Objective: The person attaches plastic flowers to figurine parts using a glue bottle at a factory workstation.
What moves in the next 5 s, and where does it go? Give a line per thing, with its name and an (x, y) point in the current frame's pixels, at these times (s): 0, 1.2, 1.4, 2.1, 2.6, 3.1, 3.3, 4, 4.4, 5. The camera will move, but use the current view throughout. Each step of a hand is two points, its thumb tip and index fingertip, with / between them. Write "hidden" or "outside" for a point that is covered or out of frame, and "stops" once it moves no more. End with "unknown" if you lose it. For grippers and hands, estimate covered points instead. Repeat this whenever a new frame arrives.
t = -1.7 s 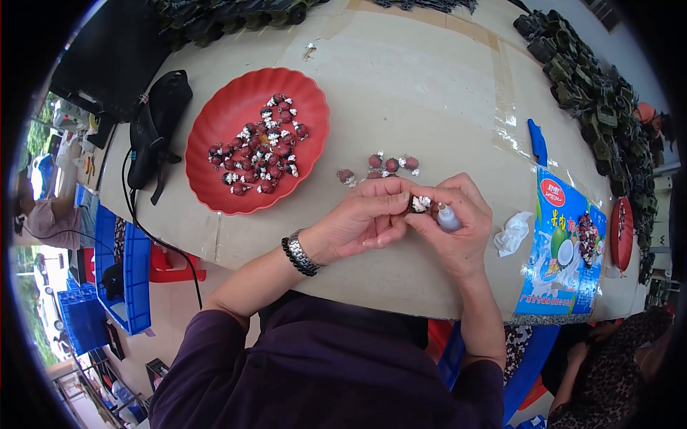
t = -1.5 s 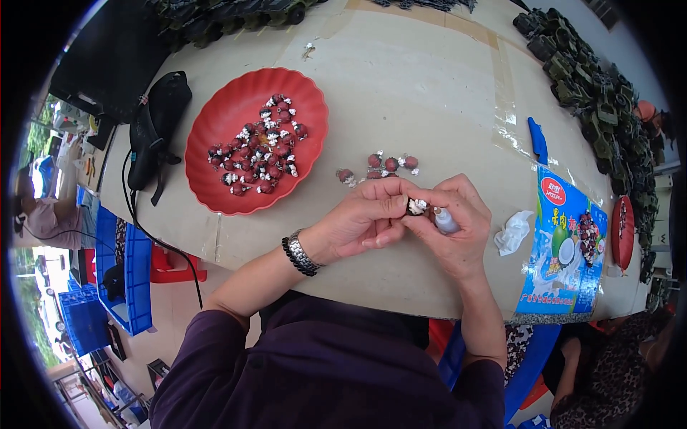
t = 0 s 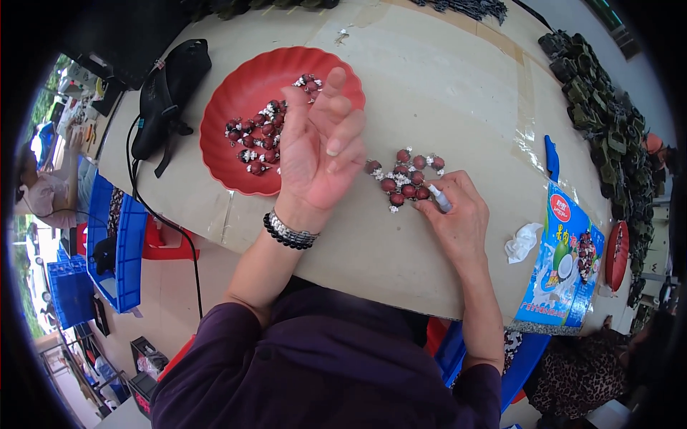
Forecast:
small white glue bottle: (441, 199) (478, 210) (466, 213) (475, 217) (474, 221) (477, 213) (482, 209) (481, 215) (481, 216) (480, 221)
maroon figurine with white flowers: (396, 201) (432, 195) (434, 196) (443, 199) (443, 202) (444, 201) (447, 199) (443, 206) (441, 206) (437, 213)
left hand: (290, 85)/(343, 71) (430, 179)/(447, 188) (433, 178)/(448, 177) (439, 197)/(450, 177) (436, 197)/(451, 186) (438, 196)/(458, 197) (440, 201)/(448, 184) (440, 213)/(436, 202) (440, 215)/(437, 205) (440, 225)/(432, 211)
right hand: (424, 203)/(432, 186) (448, 200)/(457, 192) (434, 208)/(448, 188) (437, 208)/(452, 190) (439, 210)/(455, 189) (441, 208)/(451, 186) (447, 205)/(454, 186) (450, 214)/(453, 199) (450, 216)/(451, 201) (446, 225)/(447, 203)

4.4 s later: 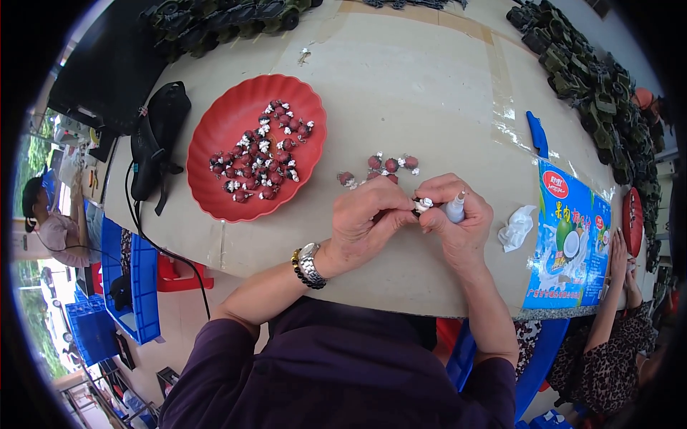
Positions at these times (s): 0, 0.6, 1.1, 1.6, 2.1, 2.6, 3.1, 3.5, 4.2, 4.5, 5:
small white glue bottle: (455, 209) (454, 215) (455, 221) (453, 201) (454, 199) (450, 198) (430, 196) (425, 191) (424, 190) (452, 189) (525, 303)
maroon figurine with white flowers: (422, 205) (419, 213) (417, 218) (418, 201) (418, 196) (421, 189) (402, 189) (398, 187) (392, 186) (389, 189) (391, 210)
left hand: (415, 215)/(408, 206) (416, 225)/(403, 213) (414, 227)/(401, 217) (419, 219)/(406, 203) (416, 212)/(404, 197) (414, 202)/(409, 184) (397, 195)/(394, 179) (391, 188)/(386, 172) (384, 187)/(378, 171) (385, 192)/(385, 169) (387, 216)/(392, 193)
right hand: (420, 215)/(422, 199) (417, 225)/(418, 202) (413, 235)/(418, 205) (423, 201)/(429, 196) (427, 199)/(436, 196) (422, 206)/(432, 168) (407, 200)/(415, 175) (400, 199)/(412, 175) (400, 200)/(412, 171) (432, 202)/(451, 175) (518, 288)/(523, 291)

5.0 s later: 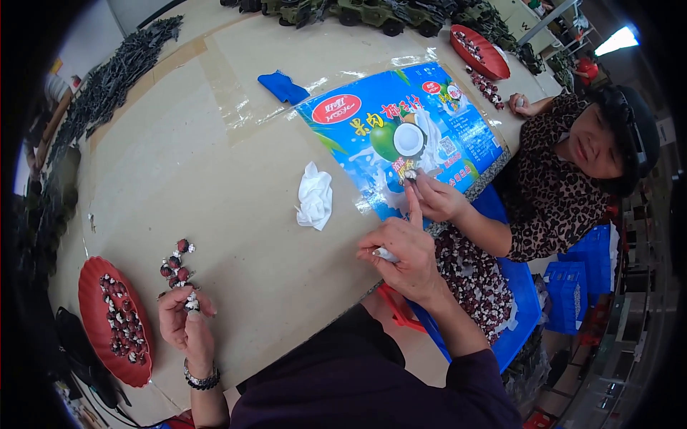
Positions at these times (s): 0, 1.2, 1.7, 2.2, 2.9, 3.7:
small white glue bottle: (385, 254) (368, 227) (357, 225) (355, 223) (349, 238) (190, 259)
maroon figurine with white flowers: (192, 304) (189, 306) (187, 305) (187, 304) (187, 300) (177, 277)
left hand: (192, 313)/(183, 290) (188, 313)/(182, 291) (186, 312)/(180, 291) (186, 314)/(179, 290) (187, 306)/(179, 286) (178, 288)/(170, 274)
right hand: (364, 249)/(369, 249) (369, 226)/(367, 219) (373, 224)/(370, 222) (371, 226)/(366, 219) (355, 235)/(354, 233) (185, 285)/(169, 268)

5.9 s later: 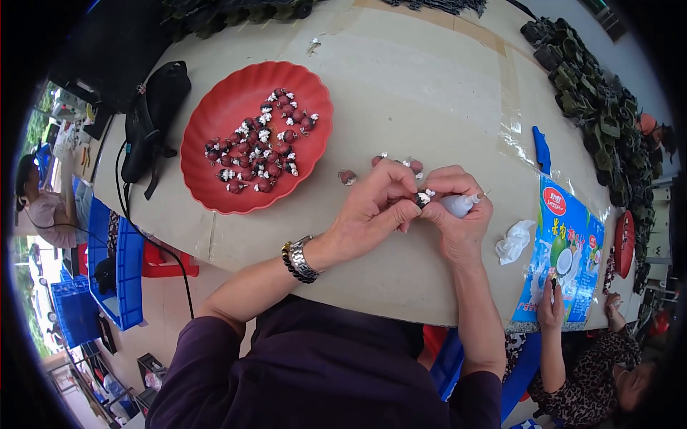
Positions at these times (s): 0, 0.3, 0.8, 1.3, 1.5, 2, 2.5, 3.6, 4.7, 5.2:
small white glue bottle: (458, 205) (458, 206) (459, 208) (463, 216) (463, 218) (460, 218) (459, 215) (454, 221) (458, 212) (457, 209)
maroon figurine with white flowers: (423, 197) (425, 197) (423, 199) (424, 207) (422, 208) (423, 207) (423, 201) (401, 184) stops
left hand: (416, 208)/(411, 191) (415, 207)/(411, 194) (414, 206)/(411, 197) (413, 212)/(411, 203) (412, 213)/(410, 205) (411, 211)/(409, 203) (414, 209)/(410, 199) (395, 188)/(389, 187) stops

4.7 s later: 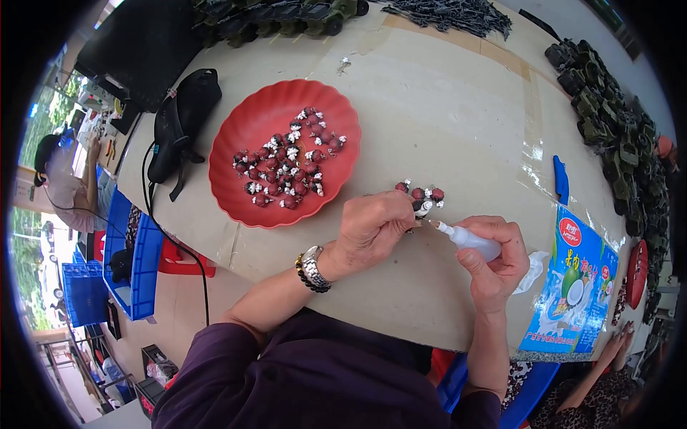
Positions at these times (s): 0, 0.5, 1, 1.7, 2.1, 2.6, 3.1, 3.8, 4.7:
maroon figurine with white flowers: (419, 213) (419, 211) (419, 212) (421, 210) (421, 211) (424, 210) (427, 202) (442, 225) (446, 237)
left hand: (415, 216)/(409, 218) (415, 218)/(408, 218) (416, 219)/(407, 219) (416, 220)/(409, 218) (415, 220)/(407, 211) (421, 222)/(414, 189) (421, 210)/(427, 193) (433, 231)/(446, 219) (434, 236)/(450, 229)
right hand: (459, 250)/(475, 229) (457, 248)/(472, 229) (457, 248)/(472, 229) (458, 248)/(472, 230) (459, 245)/(474, 229) (459, 245)/(475, 229) (453, 238)/(471, 224) (446, 238)/(462, 215) (438, 243)/(451, 228)

